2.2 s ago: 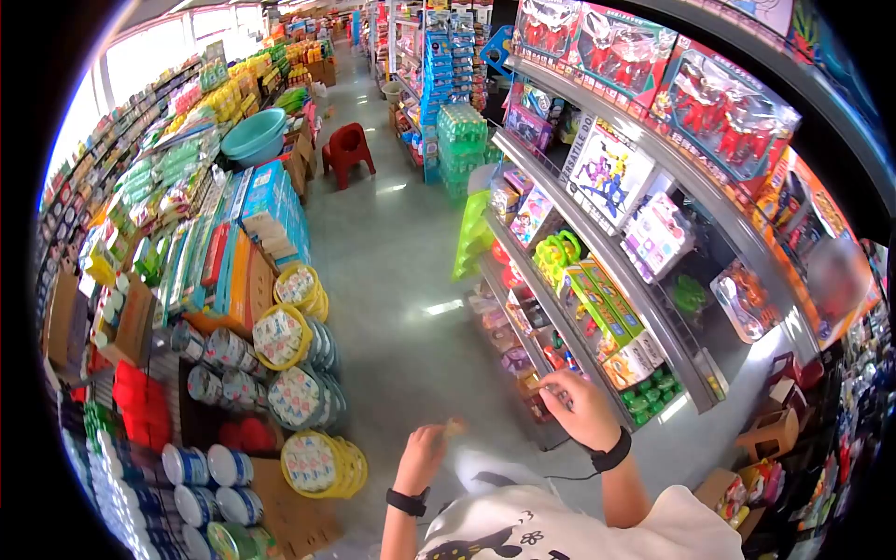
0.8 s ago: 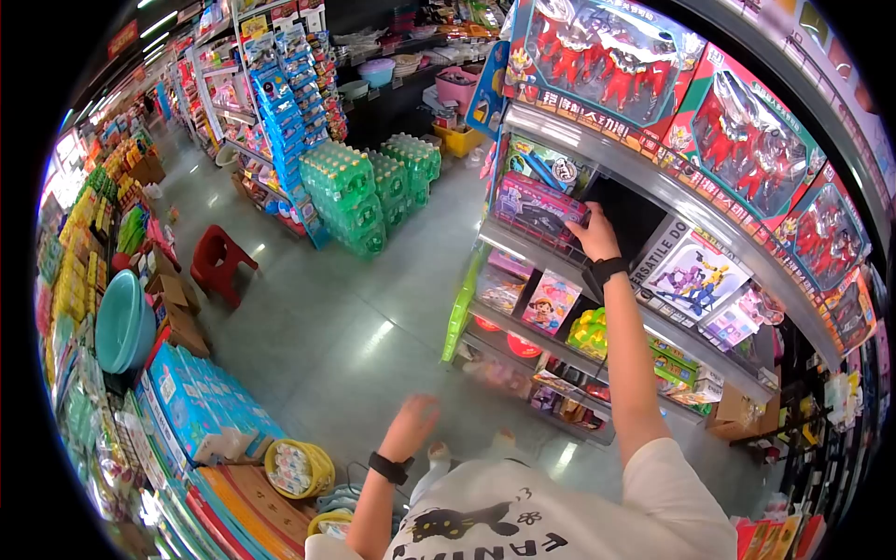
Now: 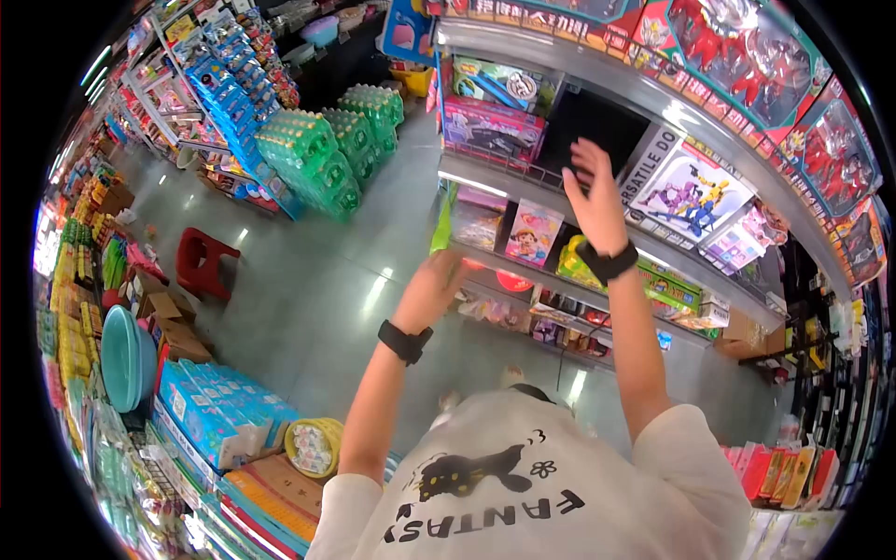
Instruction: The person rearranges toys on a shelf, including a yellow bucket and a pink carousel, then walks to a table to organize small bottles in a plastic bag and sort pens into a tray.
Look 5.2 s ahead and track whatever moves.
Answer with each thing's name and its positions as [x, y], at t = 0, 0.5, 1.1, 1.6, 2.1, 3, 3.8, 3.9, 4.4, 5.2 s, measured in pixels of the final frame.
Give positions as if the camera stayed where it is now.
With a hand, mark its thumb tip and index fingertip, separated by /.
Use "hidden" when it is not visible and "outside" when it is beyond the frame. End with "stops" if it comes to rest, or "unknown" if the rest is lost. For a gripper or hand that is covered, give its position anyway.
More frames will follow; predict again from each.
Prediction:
yellow-green toy bucket: [578, 262] [578, 262] [592, 261] [593, 268] [598, 266] stops
left hand: [462, 272]/[463, 254] [499, 286]/[496, 266] [580, 293]/[583, 254] [590, 276]/[604, 248] [595, 284]/[606, 246] [618, 395]/[609, 369] [705, 305]/[704, 289] stops
right hand: [565, 171]/[580, 142] [561, 333]/[563, 322] [601, 298]/[619, 267] [651, 304]/[671, 283] [657, 327]/[677, 304] [698, 352]/[716, 335] [704, 317]/[702, 302] [710, 323]/[714, 304] [716, 349]/[722, 326] [717, 363]/[719, 344]

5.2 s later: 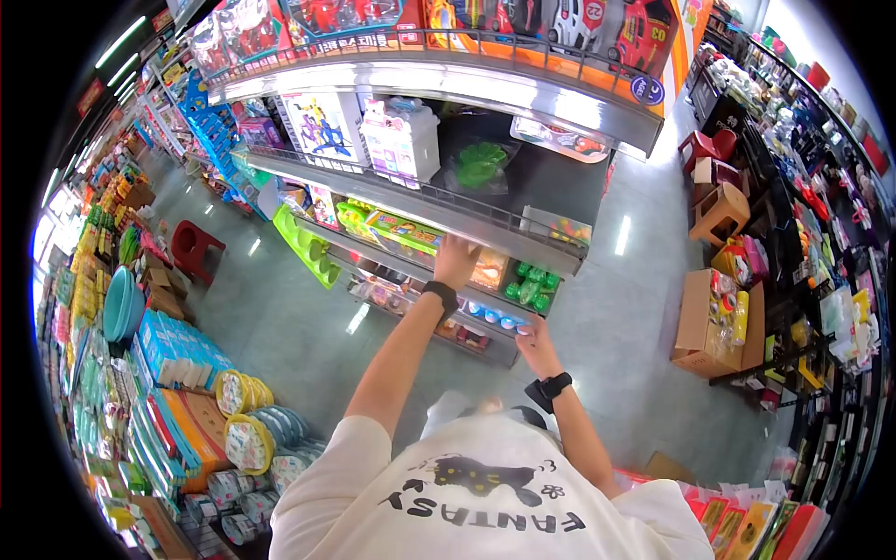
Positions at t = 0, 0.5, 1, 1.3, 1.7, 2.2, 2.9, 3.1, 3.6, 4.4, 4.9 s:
left hand: [478, 250]/[471, 233] [462, 294]/[450, 265] [415, 370]/[402, 340] [406, 387]/[393, 360] [406, 352]/[394, 328] [437, 290]/[430, 259] [573, 314]/[578, 280] [659, 342]/[670, 324] [749, 410]/[753, 407] [843, 261]/[844, 259] [860, 240]/[866, 234]
right hand: [516, 336]/[530, 313] [496, 344]/[506, 324] [454, 388]/[453, 371] [434, 388]/[438, 374] [413, 344]/[410, 324] [681, 78]/[726, 47] [683, 232]/[734, 176] [676, 371]/[689, 345] [711, 473]/[715, 466] [872, 313]/[877, 311] [876, 295]/[879, 291]

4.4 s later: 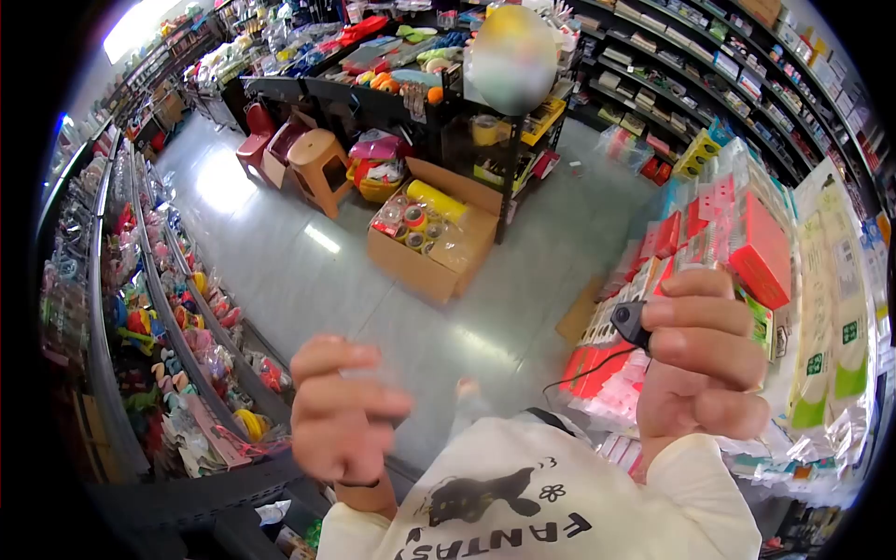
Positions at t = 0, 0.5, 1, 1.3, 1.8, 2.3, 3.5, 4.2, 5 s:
left hand: [381, 433]/[377, 426] [300, 374]/[258, 422] [502, 109]/[510, 94] [534, 53]/[540, 44] [496, 83]/[498, 77] [488, 78]/[489, 73] [520, 72]/[508, 65] [523, 78]/[522, 66] [508, 77]/[504, 73]
right hand: [654, 412]/[680, 394] [630, 374]/[640, 404] [645, 139]/[641, 132] [647, 78]/[643, 78] [577, 80]/[572, 69] [530, 89]/[524, 78] [524, 58]/[515, 52] stops

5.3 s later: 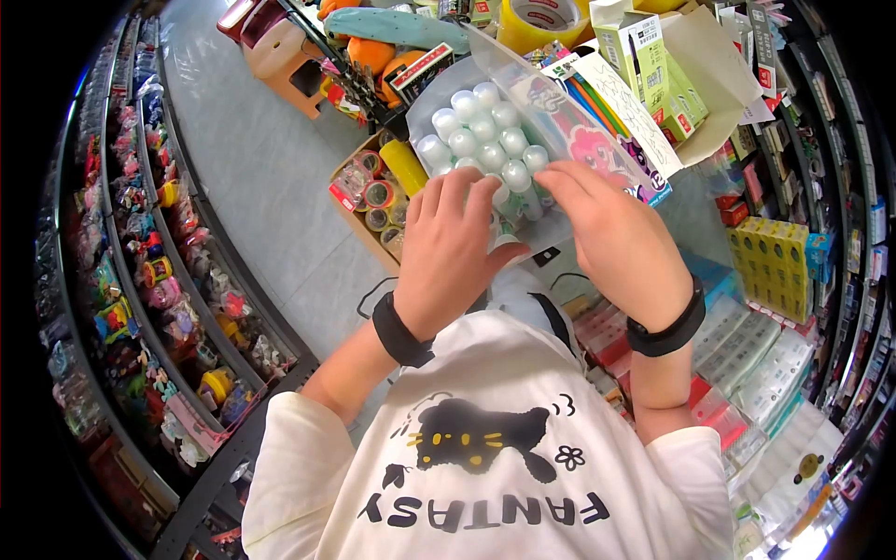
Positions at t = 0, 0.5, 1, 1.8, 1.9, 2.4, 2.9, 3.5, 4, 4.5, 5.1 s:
left hand: [512, 239]/[499, 186] [508, 255]/[520, 232] [506, 244]/[514, 201] [504, 264]/[527, 223] [509, 267]/[531, 224] [497, 250]/[513, 211] [452, 201]/[455, 168] [420, 213]/[456, 175] [479, 235]/[498, 206] [490, 238]/[504, 217] [523, 239]/[516, 205]
right hand: [586, 220]/[549, 180] [531, 204]/[516, 184] [560, 218]/[531, 199] [578, 208]/[568, 200] [578, 213]/[571, 212] [567, 213]/[557, 209] [579, 216]/[555, 210] [567, 209]/[531, 192] [562, 215]/[518, 201] [540, 188]/[482, 169] [572, 195]/[536, 196]

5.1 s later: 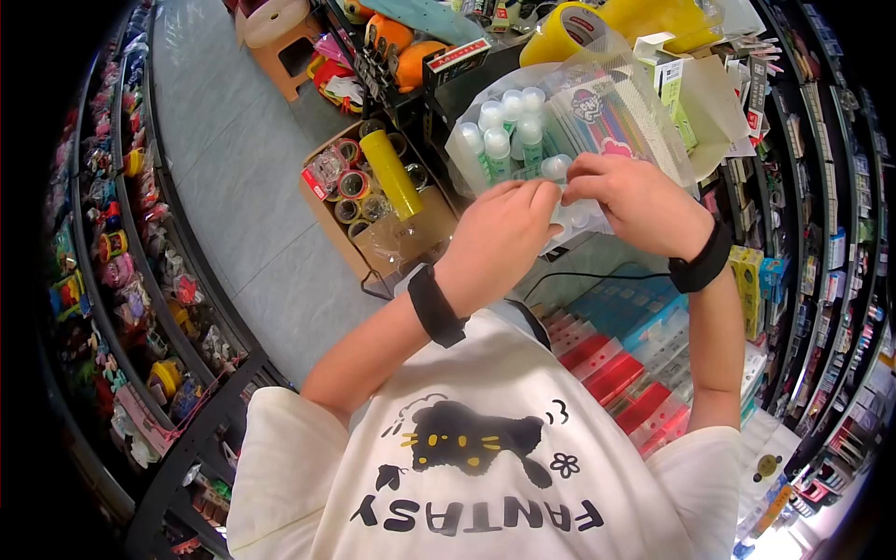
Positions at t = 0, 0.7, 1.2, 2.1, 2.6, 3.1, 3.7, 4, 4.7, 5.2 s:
left hand: [556, 231]/[554, 199] [532, 217]/[546, 191] [533, 205]/[530, 162] [514, 190]/[523, 177] [471, 169]/[484, 150] [526, 206]/[548, 177] [543, 187]/[550, 145] [552, 198]/[556, 177] [508, 196]/[531, 171] [474, 169]/[471, 125]
right hand: [604, 196]/[572, 193] [574, 169]/[528, 147] [589, 177]/[552, 165] [591, 181]/[538, 166] [591, 187]/[546, 181] [589, 182]/[544, 157] [591, 172]/[557, 136] [573, 156]/[534, 111] [569, 171]/[529, 156] [568, 189]/[532, 161]

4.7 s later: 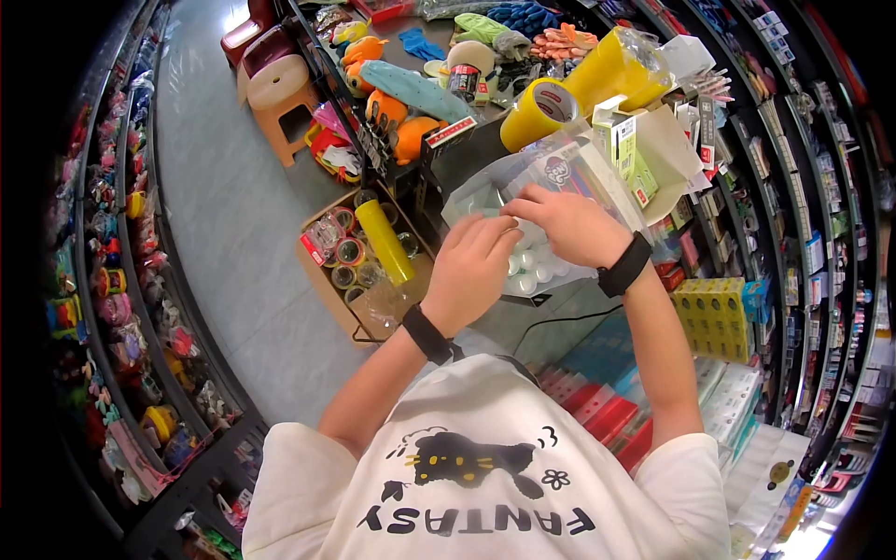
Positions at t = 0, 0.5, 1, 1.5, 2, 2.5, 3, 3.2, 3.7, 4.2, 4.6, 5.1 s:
left hand: [497, 249]/[515, 227] [469, 229]/[467, 193] [466, 196]/[466, 178] [440, 203]/[449, 182] [421, 256]/[424, 238] [462, 326]/[466, 320] [546, 331]/[543, 323] [556, 318]/[547, 317] [587, 285]/[584, 277] [560, 272]/[559, 261] [604, 282]/[598, 278] [701, 211]/[700, 206]
right hand: [545, 225]/[512, 215] [545, 240]/[515, 219] [567, 248]/[527, 212] [637, 307]/[631, 289] [561, 339]/[557, 321] [560, 296]/[608, 276] [590, 290]/[613, 252] [587, 288]/[601, 248] [613, 304]/[614, 272] [640, 298]/[640, 276] [657, 271]/[653, 255] [699, 235]/[695, 226]

